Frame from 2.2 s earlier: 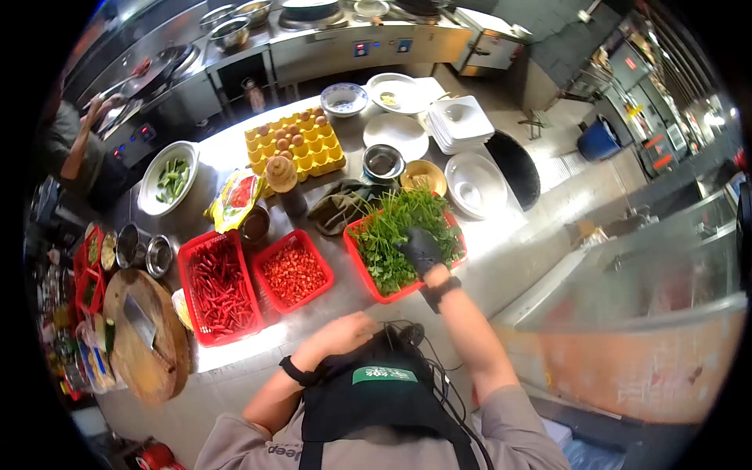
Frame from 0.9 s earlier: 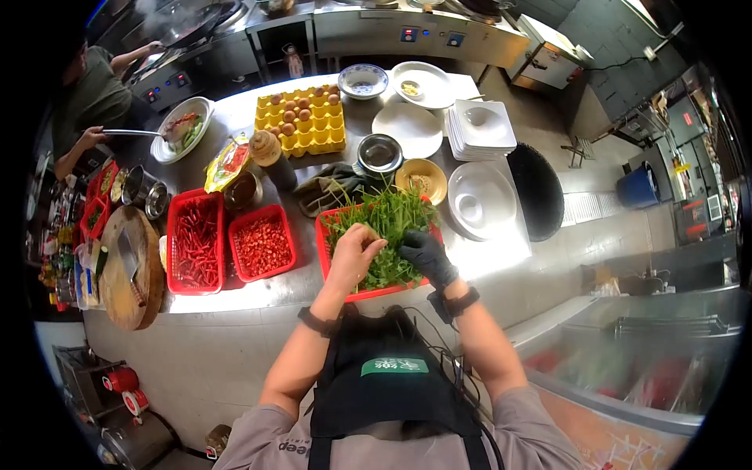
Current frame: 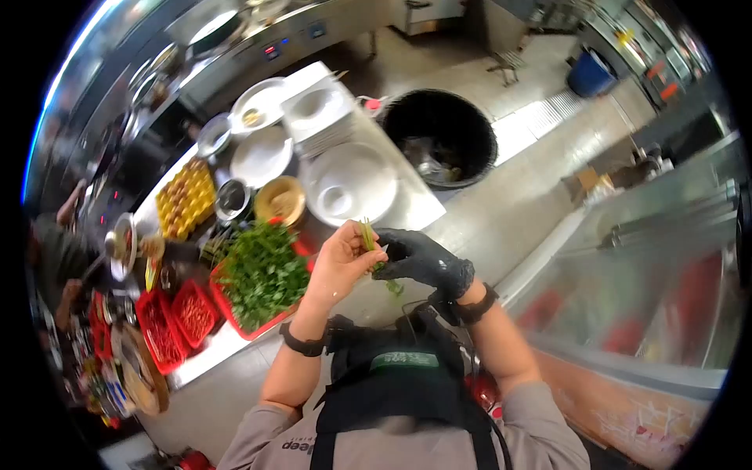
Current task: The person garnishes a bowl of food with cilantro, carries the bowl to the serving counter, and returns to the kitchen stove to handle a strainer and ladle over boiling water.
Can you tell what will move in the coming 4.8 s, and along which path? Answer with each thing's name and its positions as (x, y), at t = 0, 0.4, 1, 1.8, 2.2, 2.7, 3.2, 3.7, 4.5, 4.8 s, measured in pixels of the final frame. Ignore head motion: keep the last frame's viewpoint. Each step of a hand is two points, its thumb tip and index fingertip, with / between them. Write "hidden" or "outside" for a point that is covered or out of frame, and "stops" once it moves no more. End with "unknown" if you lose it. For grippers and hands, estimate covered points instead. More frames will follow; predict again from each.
small bunch of cilantro: (376, 253) (558, 196) (647, 140) (670, 150) (668, 145) (669, 142) (635, 100) (581, 53) outside outside
white paper order slip: hidden hidden hidden (680, 142) (669, 154) (679, 145) (658, 126) (616, 97) outside outside
left hand: (382, 251)/(375, 239) (562, 174)/(555, 160) (605, 94)/(602, 94) (664, 130)/(664, 131) (666, 154)/(667, 154) (676, 153)/(678, 155) unknown
right hand: (378, 271)/(366, 240) (563, 186)/(555, 185) (654, 140)/(649, 138) (673, 152)/(671, 151) (672, 150)/(669, 149) (672, 145)/(670, 147) unknown

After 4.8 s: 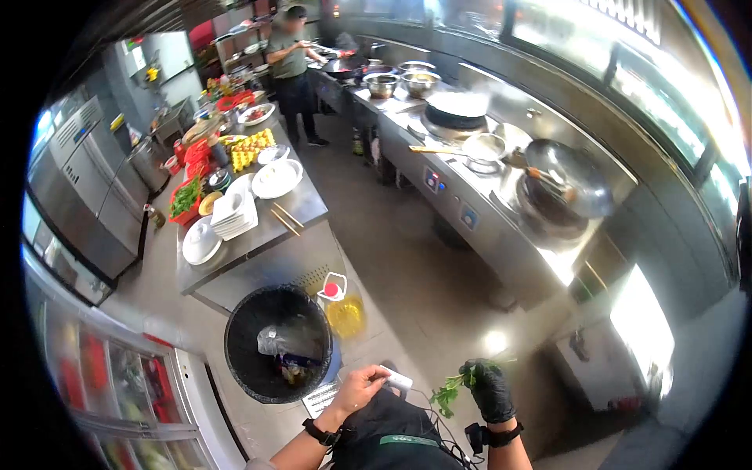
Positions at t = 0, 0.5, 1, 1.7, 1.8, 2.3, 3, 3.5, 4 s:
small bunch of cilantro: (462, 383) (458, 202) (430, 116) (350, 78) (345, 78) (333, 75) (320, 72) stops
white paper order slip: (398, 380) (406, 196) (408, 123) (338, 91) (332, 90) (317, 85) (307, 79) stops
left hand: (385, 378)/(389, 372) (402, 218)/(404, 216) (401, 142)/(400, 139) (338, 107)/(338, 106) (332, 105)/(332, 105) (314, 96)/(314, 95) (304, 90)/(304, 89) stops
right hand: (476, 366)/(468, 365) (467, 190)/(461, 193) (431, 111)/(427, 113) (352, 74)/(350, 77) (347, 74)/(345, 76) (333, 72)/(331, 74) (320, 70)/(318, 72) stops

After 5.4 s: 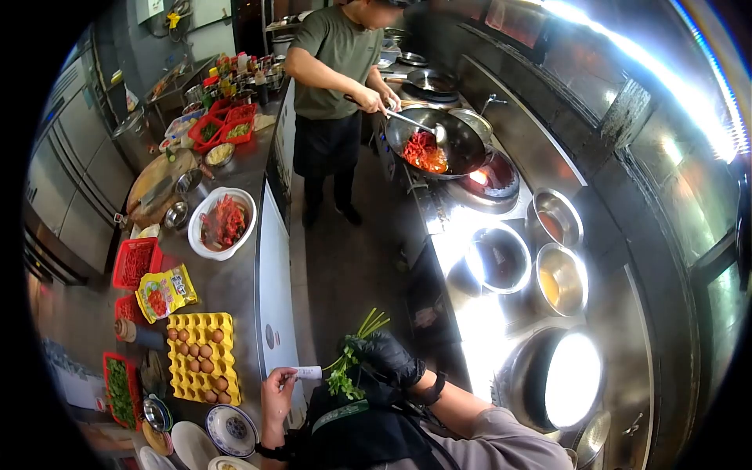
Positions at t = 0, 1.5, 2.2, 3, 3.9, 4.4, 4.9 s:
small bunch of cilantro: (353, 356) (341, 352) (331, 359) stops
right hand: (353, 343)/(343, 343) (340, 346)/(334, 344) (334, 344)/(326, 346) stops

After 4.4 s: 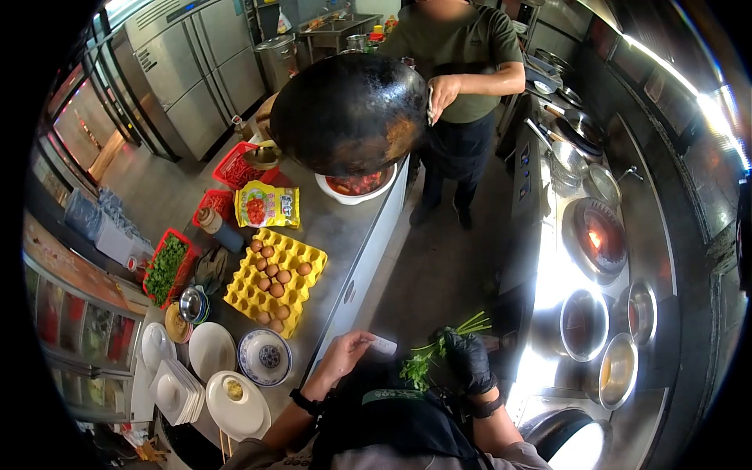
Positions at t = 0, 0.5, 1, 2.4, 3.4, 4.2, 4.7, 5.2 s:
small bunch of cilantro: (436, 349) (436, 350) (435, 350) (414, 343) (386, 330) (400, 336) (403, 340) (406, 344)
white paper order slip: (383, 345) (383, 346) (383, 346) (363, 338) (335, 323) (349, 328) (352, 333) (354, 339)
left hand: (369, 345)/(374, 340) (368, 345)/(374, 340) (368, 345)/(374, 341) (348, 336)/(354, 330) (322, 321)/(326, 317) (336, 327)/(339, 323) (338, 332)/(343, 327) (341, 338)/(346, 333)
right hand: (446, 336)/(437, 334) (445, 335)/(437, 334) (445, 335)/(435, 334) (414, 326)/(406, 325) (372, 308)/(365, 306) (393, 320)/(387, 317) unknown

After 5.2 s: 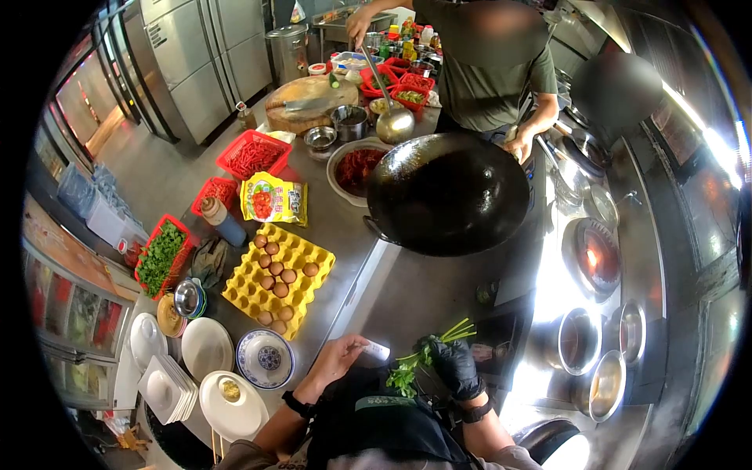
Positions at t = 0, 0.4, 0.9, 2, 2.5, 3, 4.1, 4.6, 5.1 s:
small bunch of cilantro: (422, 355) (417, 351) (436, 241) (375, 166) (373, 172) (374, 169) (324, 413) outside hidden
white paper order slip: (376, 350) (369, 349) (361, 301) (354, 188) (354, 205) hidden hidden hidden hidden
large white serving bowl of food: (357, 172) (357, 172) (357, 172) (357, 172) (357, 172) (366, 170) (329, 414) outside hidden
left hand: (362, 349)/(367, 344) (353, 348)/(358, 342) (348, 303)/(350, 298) (346, 192)/(345, 189) (350, 205)/(347, 210) (357, 192)/(355, 197) outside outside unknown
right hand: (431, 343)/(422, 341) (423, 337)/(414, 337) (432, 222)/(426, 221) (372, 146)/(368, 144) (381, 129)/(379, 133) (370, 140)/(365, 143) (281, 342)/(280, 343) outside unknown

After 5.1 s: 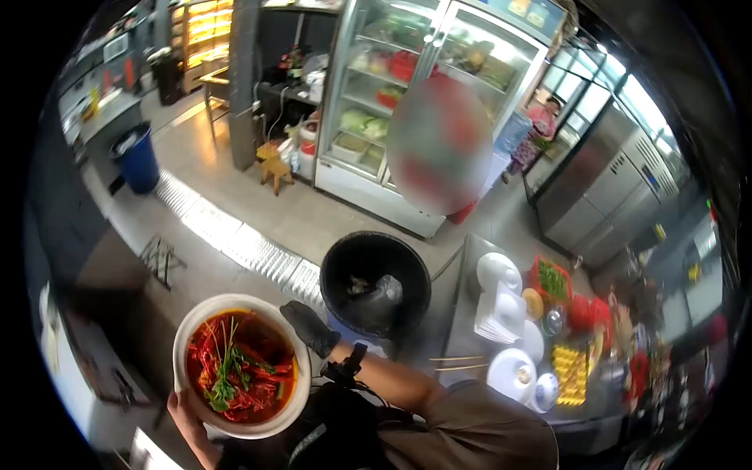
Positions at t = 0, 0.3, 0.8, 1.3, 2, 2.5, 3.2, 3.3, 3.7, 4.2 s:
small bunch of cilantro: (227, 370) (168, 234) (153, 132) (164, 90) (170, 60) (172, 49) (186, 39) (189, 36) (206, 30) (231, 24)
large white serving bowl of food: (242, 365) (180, 236) (155, 136) (166, 92) (170, 63) (172, 51) (187, 40) (190, 38) (206, 32) (231, 25)
left hand: (187, 388)/(189, 386) (131, 243)/(136, 245) (128, 142)/(129, 146) (148, 93)/(148, 95) (158, 64)/(158, 66) (162, 52)/(163, 53) (180, 39)/(180, 39) (184, 36)/(184, 37) (202, 31)/(202, 32) (228, 24)/(228, 25)
right hand: (285, 312)/(284, 313) (225, 205)/(226, 209) (182, 112)/(181, 117) (186, 78)/(185, 81) (185, 53)/(184, 54) (184, 44)/(183, 45) (196, 36)/(195, 37) (199, 34)/(198, 35) (213, 28)/(212, 29) (237, 22)/(236, 24)

